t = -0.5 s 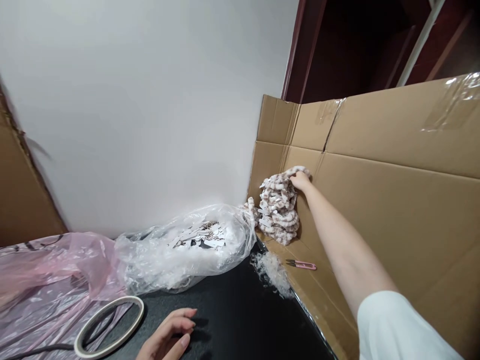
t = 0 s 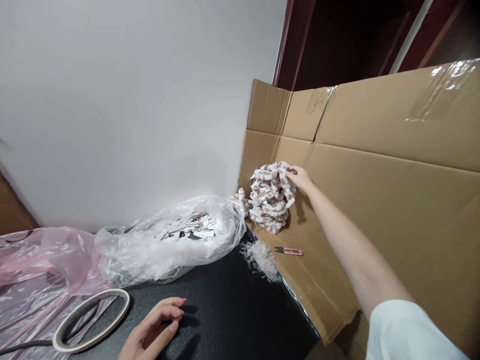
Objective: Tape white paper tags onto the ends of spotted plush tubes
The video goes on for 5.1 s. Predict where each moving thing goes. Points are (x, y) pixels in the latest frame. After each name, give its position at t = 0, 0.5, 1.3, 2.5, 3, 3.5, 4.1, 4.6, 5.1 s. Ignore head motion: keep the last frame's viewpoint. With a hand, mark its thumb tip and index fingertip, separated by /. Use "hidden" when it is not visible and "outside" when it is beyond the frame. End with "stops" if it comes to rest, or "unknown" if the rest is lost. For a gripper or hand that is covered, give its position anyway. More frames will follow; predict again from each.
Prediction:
spotted plush tube loop with tag: (283, 180) (257, 241) (259, 225) (338, 185) (300, 178) (274, 172) (270, 175) stops
right hand: (286, 171)/(286, 168) (263, 221)/(260, 213) (255, 219)/(257, 223) (360, 178)/(356, 178) unknown

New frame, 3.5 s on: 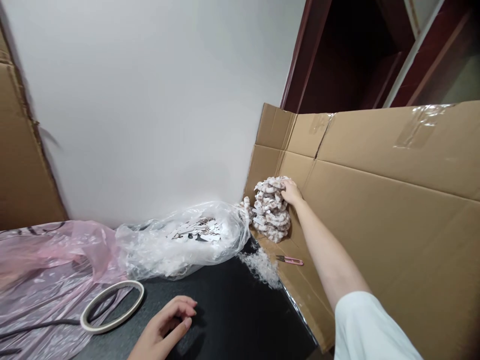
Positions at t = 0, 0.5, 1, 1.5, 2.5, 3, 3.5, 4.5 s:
spotted plush tube: hidden outside outside outside (180, 300) (197, 273) (134, 339) (163, 335)
left hand: (193, 317)/(191, 323) (143, 287)/(147, 284) outside outside (193, 279)/(190, 299) (150, 317)/(128, 341) (86, 347)/outside outside
right hand: (283, 191)/(278, 183) (208, 314)/(193, 318) (208, 312)/(201, 317) (210, 306)/(206, 311) (197, 281)/(198, 286) (210, 281)/(211, 279) (161, 328)/(154, 338) (201, 327)/(202, 324)

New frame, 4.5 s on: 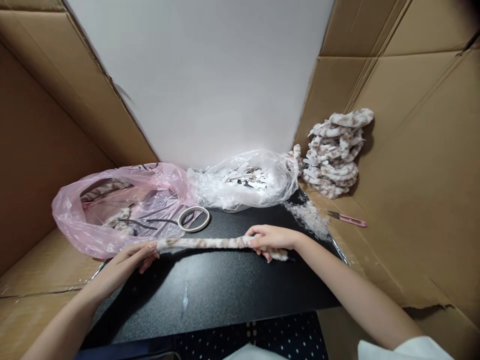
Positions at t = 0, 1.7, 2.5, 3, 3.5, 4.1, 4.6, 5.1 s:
spotted plush tube: (217, 243) (198, 265) (206, 264) (206, 260) (196, 272) (191, 283) (200, 285) (202, 297)
left hand: (162, 248)/(153, 262) (118, 280)/(127, 280) (144, 273)/(137, 282) (134, 270)/(138, 271) (138, 271)/(136, 278) (126, 246)/(136, 245) (231, 224)/(225, 225) (229, 223)/(226, 227)
right hand: (248, 246)/(249, 243) (277, 251)/(284, 257) (205, 276)/(211, 253) (187, 259)/(184, 262) (271, 252)/(273, 254) (268, 241)/(271, 248) (245, 217)/(245, 217) (253, 215)/(251, 206)

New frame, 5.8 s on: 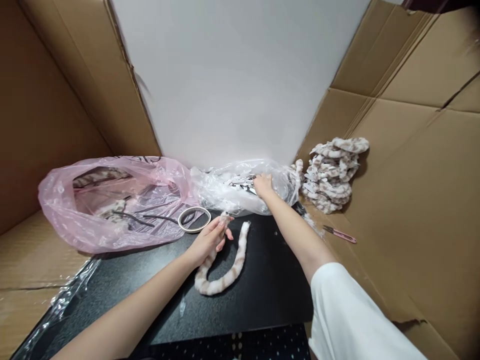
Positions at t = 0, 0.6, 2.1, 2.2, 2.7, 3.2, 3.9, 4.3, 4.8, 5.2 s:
white paper tag: (254, 181) (244, 222) (245, 228) (244, 229) (243, 239) (241, 250) hidden hidden hidden hidden
left hand: (228, 221)/(231, 222) (236, 228)/(231, 239) (238, 236)/(234, 249) (238, 237)/(232, 249) (240, 240)/(232, 253) (237, 235)/(237, 246) (238, 235)/(235, 245) (237, 232)/(237, 244) (238, 239)/(230, 250) (240, 238)/(234, 249)
right hand: (250, 181)/(252, 179) (246, 223)/(245, 225) (244, 232)/(245, 233) (244, 236)/(241, 236) (234, 245)/(232, 243) (236, 242)/(239, 238) (239, 238)/(235, 237) (239, 239)/(233, 240) (239, 236)/(238, 232) (240, 237)/(237, 235)

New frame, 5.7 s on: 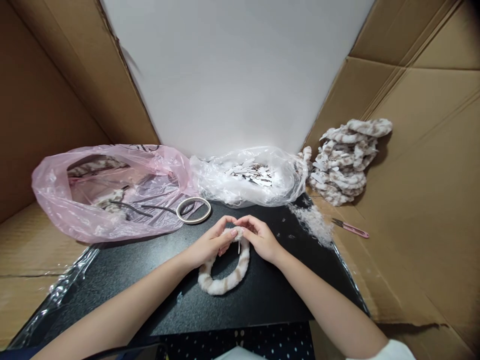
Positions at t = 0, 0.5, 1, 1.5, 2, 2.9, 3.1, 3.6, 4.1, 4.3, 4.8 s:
spotted plush tube: (217, 287) (221, 288) (220, 294) (230, 277) stops
thin roll of white tape: (193, 210) (193, 210) (188, 210) (244, 223) (236, 223) (238, 227) stops
white paper tag: hidden (235, 237) (230, 230) (225, 223) (225, 231) stops
left hand: (238, 229)/(238, 226) (235, 224)/(231, 224) (230, 248)/(243, 251) (235, 235)/(240, 241) (234, 238)/(242, 234) (234, 241)/(239, 242) stops
right hand: (240, 230)/(235, 226) (236, 217)/(230, 215) (205, 209)/(197, 214) (257, 216)/(253, 214) (246, 228)/(250, 225) (248, 227)/(250, 229) (246, 231)/(250, 227) (246, 229)/(251, 225) stops

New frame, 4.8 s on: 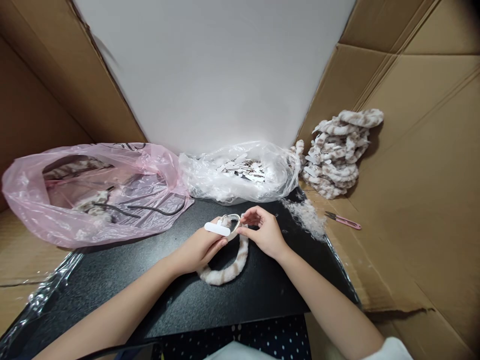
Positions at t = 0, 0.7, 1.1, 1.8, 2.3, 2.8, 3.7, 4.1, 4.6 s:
spotted plush tube: (218, 278) (217, 275) (215, 271) (215, 273) (217, 271) (208, 264) (216, 282) stops
thin roll of white tape: (229, 227) (221, 221) (218, 217) (219, 219) (215, 212) (207, 216) stops
white paper tag: (217, 229) (212, 221) (207, 213) (211, 218) (208, 209) hidden hidden (235, 233) hidden
short strip of white tape: hidden (231, 235) (233, 237) hidden hidden (256, 194) (257, 191) (256, 199) (246, 201)
left hand: (227, 240)/(230, 243) (225, 233)/(216, 243) (220, 229)/(214, 239) (221, 229)/(221, 239) (217, 216)/(204, 232) (219, 225)/(214, 231) (234, 226)/(229, 229) (232, 224)/(224, 232) (237, 233)/(227, 232)
right hand: (234, 229)/(243, 220) (234, 237)/(242, 232) (246, 239)/(255, 229) (223, 230)/(232, 230) (227, 227)/(224, 229) (262, 210)/(259, 192) (239, 229)/(253, 192) (247, 225)/(253, 198) (238, 229)/(248, 196)

